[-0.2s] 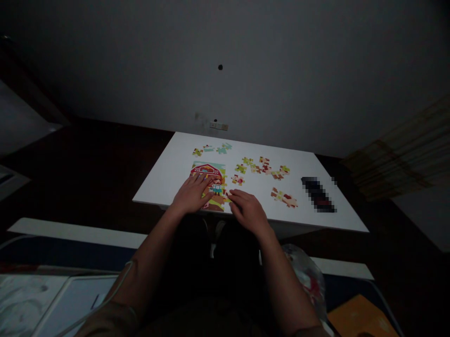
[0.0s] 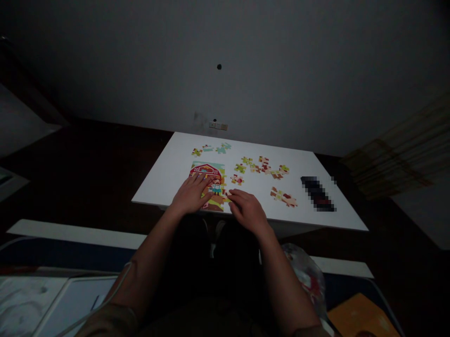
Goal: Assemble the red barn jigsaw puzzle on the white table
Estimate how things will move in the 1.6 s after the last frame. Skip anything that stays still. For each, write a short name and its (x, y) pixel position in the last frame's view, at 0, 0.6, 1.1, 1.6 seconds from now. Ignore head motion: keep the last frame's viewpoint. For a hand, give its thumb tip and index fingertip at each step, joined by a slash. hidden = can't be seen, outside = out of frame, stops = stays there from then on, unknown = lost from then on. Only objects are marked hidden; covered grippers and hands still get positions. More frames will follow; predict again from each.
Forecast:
yellow and red jigsaw piece: (228, 196) (232, 196) (253, 199) hidden
right hand: (234, 204)/(227, 197) (236, 201)/(233, 196) (258, 204)/(253, 198) (239, 185)/(240, 175)

